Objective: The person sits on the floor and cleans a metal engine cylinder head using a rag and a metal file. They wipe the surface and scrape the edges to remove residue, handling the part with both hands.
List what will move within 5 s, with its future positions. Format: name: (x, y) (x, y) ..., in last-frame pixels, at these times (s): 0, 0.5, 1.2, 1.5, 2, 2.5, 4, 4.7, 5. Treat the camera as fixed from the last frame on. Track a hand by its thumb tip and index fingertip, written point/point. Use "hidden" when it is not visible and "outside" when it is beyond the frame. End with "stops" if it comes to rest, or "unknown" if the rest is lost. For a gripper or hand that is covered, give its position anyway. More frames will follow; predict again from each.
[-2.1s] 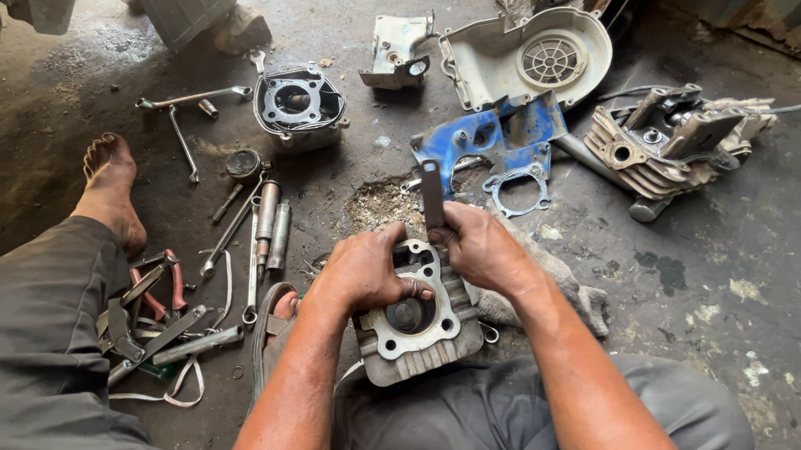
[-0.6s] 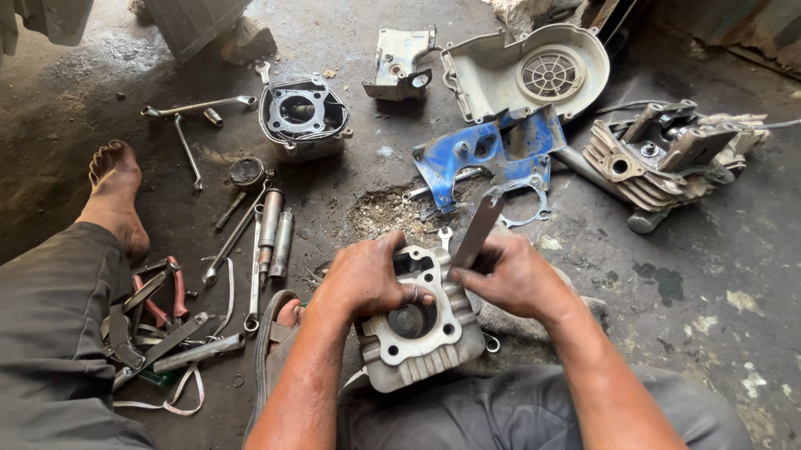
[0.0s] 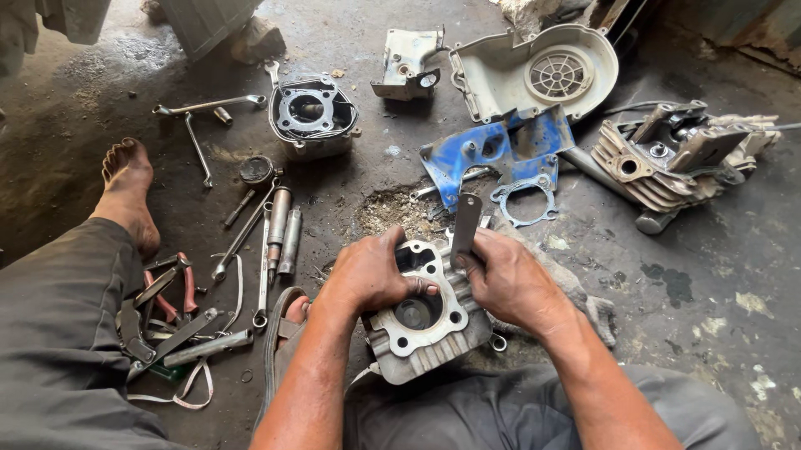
flat metal file blade: (464, 230) (438, 243) (444, 231) (459, 249) (433, 231) (468, 234) (467, 220) (458, 222) (483, 215)
left hand: (436, 294)/(400, 245) (435, 295)/(399, 242) (435, 295)/(397, 245) (434, 294)/(395, 246) (436, 298)/(402, 245) (434, 288)/(395, 243) (428, 283)/(383, 244) (427, 283)/(378, 244) (436, 308)/(407, 236)
right hand: (463, 259)/(464, 251) (456, 262)/(454, 256) (456, 262)/(458, 253) (453, 270)/(451, 263) (450, 266)/(445, 256) (462, 255)/(461, 244) (465, 241)/(460, 233) (465, 237)/(462, 228) (472, 262)/(467, 239)

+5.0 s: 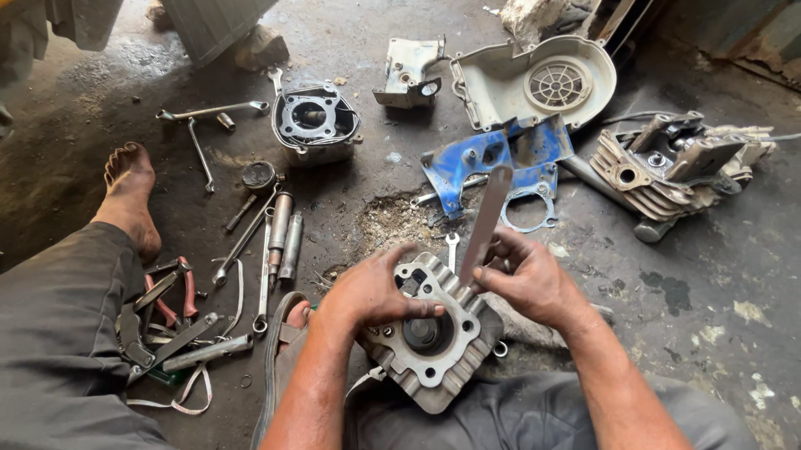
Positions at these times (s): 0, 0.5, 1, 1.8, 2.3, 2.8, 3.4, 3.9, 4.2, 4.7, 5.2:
flat metal file blade: (486, 225) (518, 256) (551, 233) (523, 238) (508, 249) (503, 250) (519, 233) (526, 223) (504, 238) hidden hidden
right hand: (475, 270)/(470, 248) (479, 282)/(472, 270) (492, 258)/(484, 248) (474, 266)/(468, 258) (472, 276)/(465, 268) (467, 275)/(461, 264) (551, 180)/(500, 194) (578, 177)/(526, 209) (561, 194)/(516, 227) (557, 192)/(514, 222) (565, 189)/(522, 221)

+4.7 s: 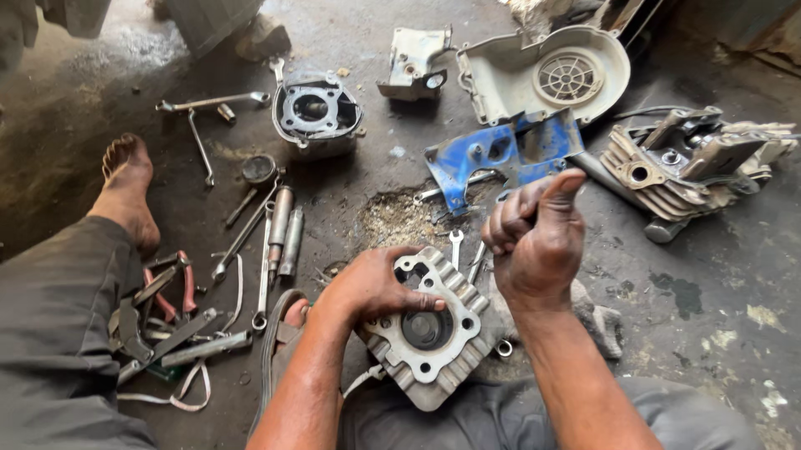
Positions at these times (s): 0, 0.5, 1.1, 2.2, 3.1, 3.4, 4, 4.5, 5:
flat metal file blade: hidden hidden hidden hidden (474, 267) (468, 276) (475, 274) (482, 248) (480, 235)
right hand: (563, 187)/(517, 218) (572, 184)/(526, 217) (568, 186)/(524, 221) (578, 192)/(532, 223) (558, 194)/(512, 223) (542, 194)/(502, 224) (525, 204)/(496, 226) (479, 213)/(469, 222) (472, 206)/(459, 215)

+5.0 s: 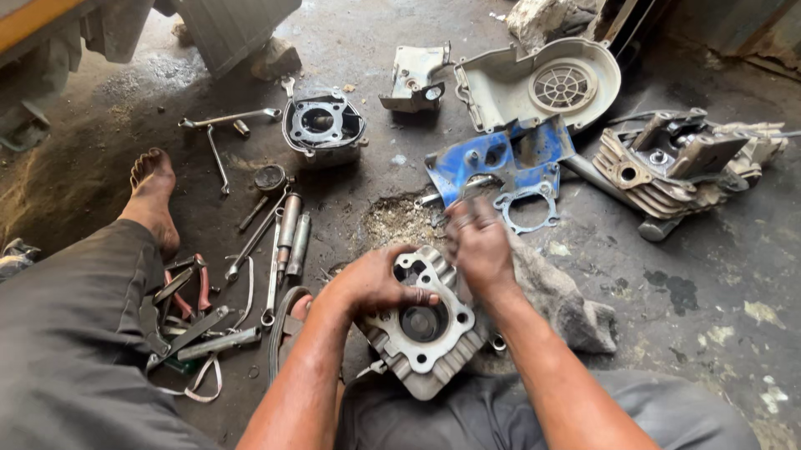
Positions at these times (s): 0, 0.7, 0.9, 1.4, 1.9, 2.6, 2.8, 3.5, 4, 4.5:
flat metal file blade: (471, 231) (484, 236) (492, 239) (497, 241) (479, 241) (484, 243) (484, 238) (490, 243) (495, 254) (563, 221)
left hand: (435, 306)/(415, 248) (434, 309)/(411, 252) (392, 252)/(366, 209) (183, 215)/(171, 242) (193, 219)/(200, 232) (231, 202)/(221, 217) (239, 198)/(223, 212) (406, 206)/(360, 180) (396, 274)/(410, 246) (418, 283)/(409, 255)
right hand: (463, 204)/(451, 213) (466, 232)/(467, 241) (475, 247)/(479, 250) (470, 255)/(477, 259) (456, 261)/(466, 263) (461, 265)/(471, 264) (462, 261)/(470, 258) (461, 260)/(454, 251) (451, 259)/(452, 250) (501, 223)/(501, 218)

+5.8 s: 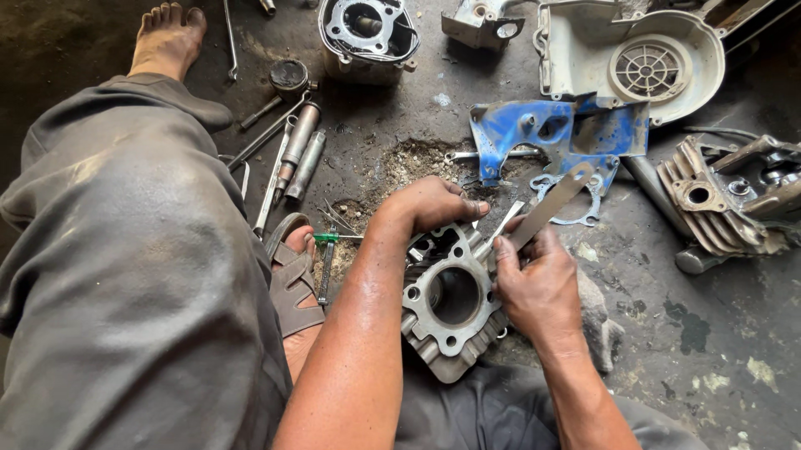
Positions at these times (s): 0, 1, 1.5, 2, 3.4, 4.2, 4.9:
flat metal file blade: (546, 210) (524, 200) (577, 196) (562, 209) (536, 197) (533, 217) (528, 218)
right hand: (497, 240)/(506, 233) (493, 234)/(494, 230) (517, 226)/(513, 220) (518, 231)/(518, 237) (503, 232)/(497, 230) (510, 248)/(505, 246) (508, 258)/(506, 253)

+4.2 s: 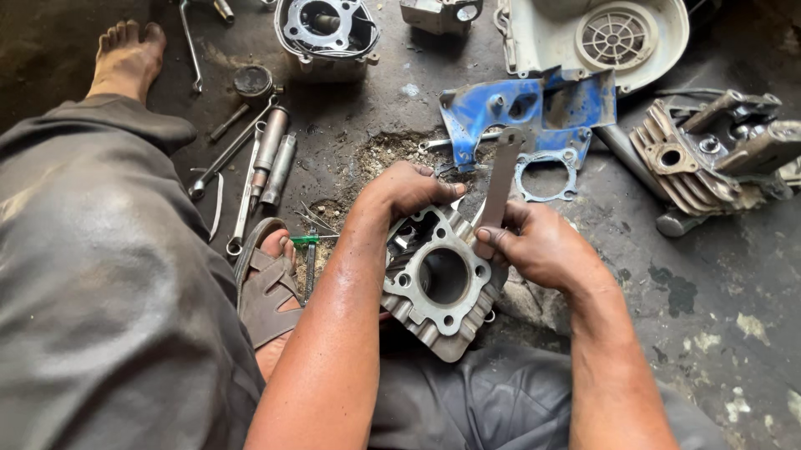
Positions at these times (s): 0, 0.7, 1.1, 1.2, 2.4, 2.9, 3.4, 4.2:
flat metal file blade: (497, 194) (492, 195) (476, 198) (503, 181) (515, 193) (520, 207) (525, 204) (519, 202)
right hand: (477, 226)/(473, 225) (476, 237)/(474, 232) (473, 235)/(474, 227) (489, 222)/(487, 211) (492, 240)/(489, 233) stops

